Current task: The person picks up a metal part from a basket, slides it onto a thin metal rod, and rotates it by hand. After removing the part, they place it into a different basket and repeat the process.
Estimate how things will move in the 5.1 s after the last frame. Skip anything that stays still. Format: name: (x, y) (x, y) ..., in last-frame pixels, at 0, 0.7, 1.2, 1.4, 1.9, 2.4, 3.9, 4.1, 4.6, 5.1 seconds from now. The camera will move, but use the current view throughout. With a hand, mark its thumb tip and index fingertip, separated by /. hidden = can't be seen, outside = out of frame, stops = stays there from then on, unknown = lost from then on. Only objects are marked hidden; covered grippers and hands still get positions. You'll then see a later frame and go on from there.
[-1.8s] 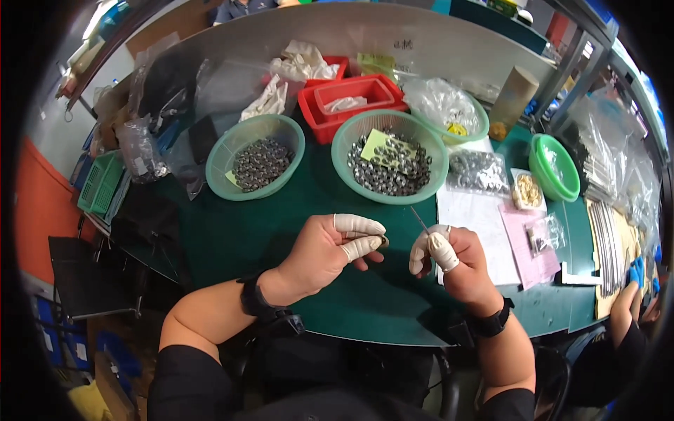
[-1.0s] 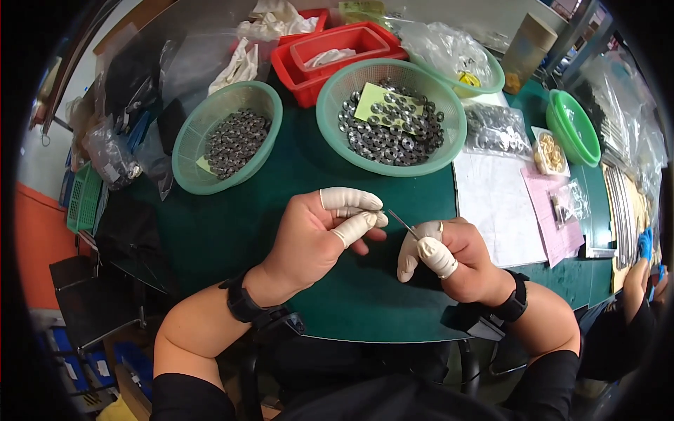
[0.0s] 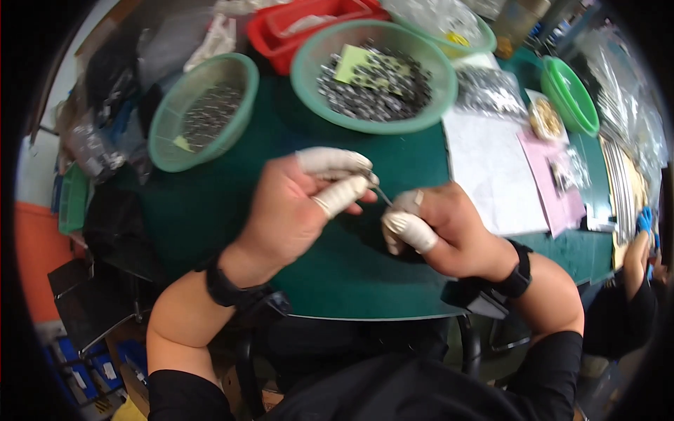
thin metal rod: (385, 199) (377, 198) (383, 201) (392, 195) (395, 206) (383, 215) (392, 204) stops
small round metal part: (366, 176) (356, 175) (366, 182) (381, 179) (382, 181) (376, 192) (380, 183) stops
left hand: (362, 187)/(371, 166) (353, 183)/(360, 164) (363, 188)/(370, 169) (372, 188)/(381, 171) (375, 190)/(381, 174) (369, 197)/(375, 183) (374, 194)/(385, 178) (372, 194)/(381, 178) (370, 192)/(378, 179) (372, 196)/(379, 184)
right hand: (395, 219)/(401, 239) (382, 223)/(394, 240) (389, 221)/(402, 243) (397, 212)/(409, 239) (398, 219)/(408, 246) (389, 234)/(406, 252) (394, 221)/(413, 249) (392, 221)/(411, 249) (396, 221)/(408, 244) (393, 224)/(405, 243)

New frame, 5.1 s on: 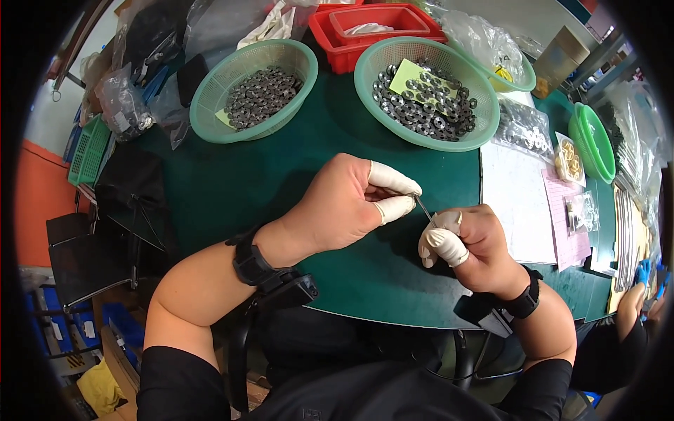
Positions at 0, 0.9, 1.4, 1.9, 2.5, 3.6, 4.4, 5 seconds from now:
thin metal rod: (427, 213) (424, 214) (415, 246) (418, 219) hidden (432, 205) (437, 209) (430, 212)
small round metal part: (415, 197) (410, 199) (400, 199) hidden hidden hidden hidden hidden
small round metal part: hidden hidden hidden hidden hidden (400, 176) (410, 191) (409, 192)
left hand: (409, 205)/(417, 195) (403, 211)/(414, 201) (395, 206)/(401, 198) (279, 79)/(281, 62) (407, 122)/(399, 109) (400, 187)/(411, 166) (406, 202)/(421, 182) (404, 204)/(418, 187)
right hand: (429, 234)/(434, 254) (425, 234)/(434, 258) (421, 268)/(429, 282) (426, 237)/(427, 262) (418, 233)/(417, 260) (443, 227)/(433, 257) (445, 232)/(437, 255) (435, 235)/(430, 257)

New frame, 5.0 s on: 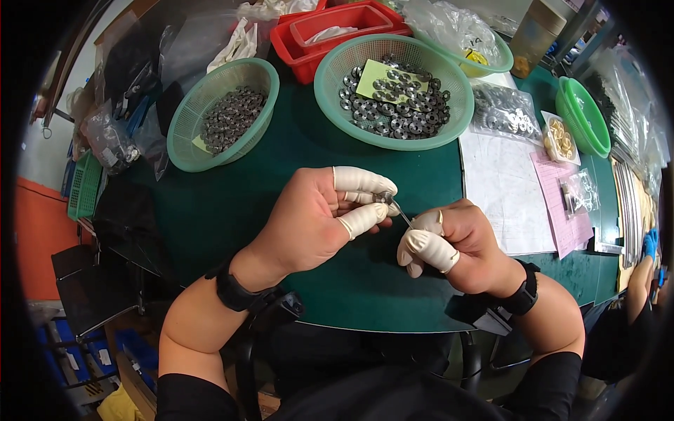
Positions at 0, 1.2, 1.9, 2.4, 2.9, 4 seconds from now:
thin metal rod: (404, 217) (403, 218) (397, 228) (395, 232) (400, 223) (401, 227)
left hand: (379, 211)/(393, 191) (382, 210)/(395, 187) (378, 214)/(391, 199) (375, 218)/(388, 205) (378, 216)/(391, 202) (381, 215)/(393, 199)
right hand: (410, 241)/(410, 263) (406, 245)/(407, 266) (400, 253)/(411, 274) (396, 258)/(415, 276) (404, 244)/(417, 270) (402, 253)/(417, 273)

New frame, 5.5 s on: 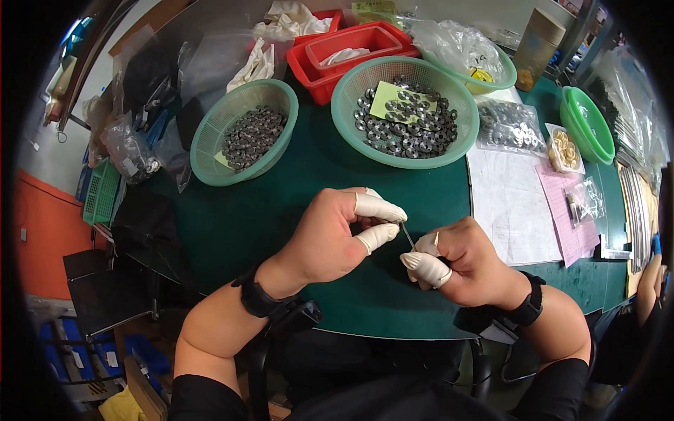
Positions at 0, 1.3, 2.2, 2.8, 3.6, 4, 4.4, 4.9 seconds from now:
thin metal rod: (410, 239) (424, 246) (407, 243) (404, 240) (401, 227) (406, 232) (406, 229) (408, 227)
small round metal part: (400, 222) (405, 229) (388, 234) (387, 229) hidden hidden hidden hidden
left hand: (389, 232)/(403, 220) (401, 251)/(414, 218) (384, 245)/(390, 230) (387, 240)/(393, 223) (257, 128)/(252, 105) (405, 139)/(398, 128) (408, 137)/(404, 120) (381, 145)/(384, 123)
right hand: (410, 260)/(428, 278) (439, 266)/(433, 292) (423, 251)/(416, 282) (419, 253)/(415, 283) (415, 241)/(411, 274) (424, 243)/(419, 277) stops

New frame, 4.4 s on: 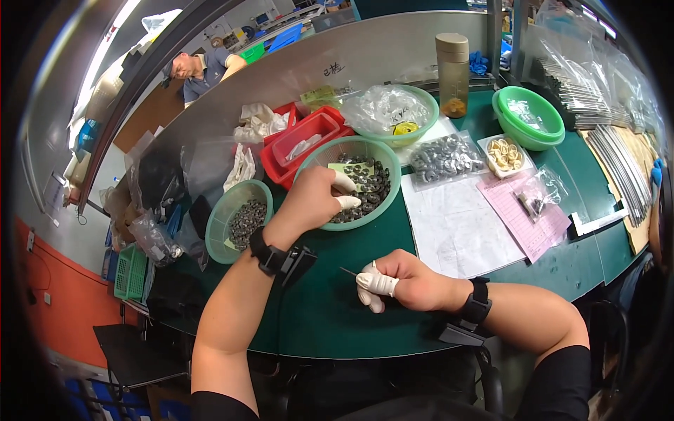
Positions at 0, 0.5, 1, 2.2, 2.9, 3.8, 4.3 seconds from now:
small round metal part: hidden (326, 208) (345, 257) (347, 258) (347, 259) (351, 262) (354, 267)
left hand: (355, 202)/(351, 189) (327, 217)/(328, 199) (342, 262)/(350, 245) (344, 265)/(351, 250) (345, 266)/(351, 247) (346, 268)/(353, 252) (350, 271)/(356, 256)

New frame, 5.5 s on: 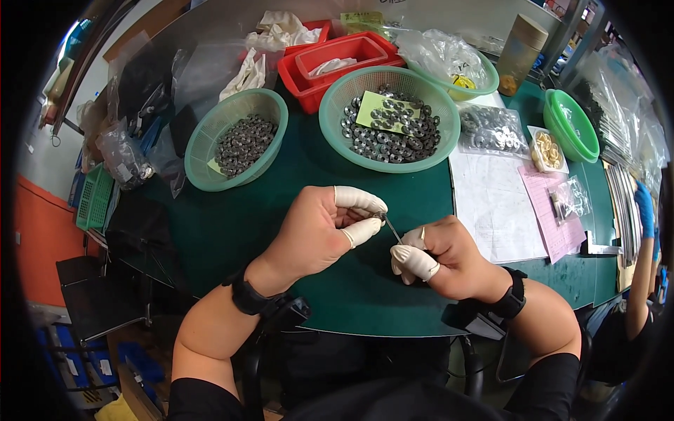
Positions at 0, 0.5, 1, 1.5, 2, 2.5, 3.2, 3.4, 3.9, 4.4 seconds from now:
thin metal rod: (395, 233) (392, 233) (388, 238) (395, 228) (392, 238) (402, 238) (410, 244) (410, 248) (399, 242) (401, 234)
small round metal part: (381, 218) (379, 220) (377, 224) (379, 213) (380, 219) (384, 223) (390, 225) (386, 231) (380, 226) (368, 212)
left hand: (376, 227)/(383, 211) (374, 228)/(382, 214) (370, 231)/(379, 221) (374, 224)/(382, 209) (377, 226)/(380, 217) (381, 243)/(389, 212) (392, 247)/(397, 221) (385, 246)/(390, 224) (381, 236)/(384, 221) (365, 207)/(371, 208)
right hand: (400, 252)/(405, 274) (397, 253)/(407, 275) (391, 260)/(409, 275) (400, 252)/(400, 268) (398, 262)/(401, 277) (413, 254)/(412, 281) (421, 255)/(421, 283) (420, 255)/(421, 283) (415, 256)/(420, 285) (414, 251)/(420, 280)

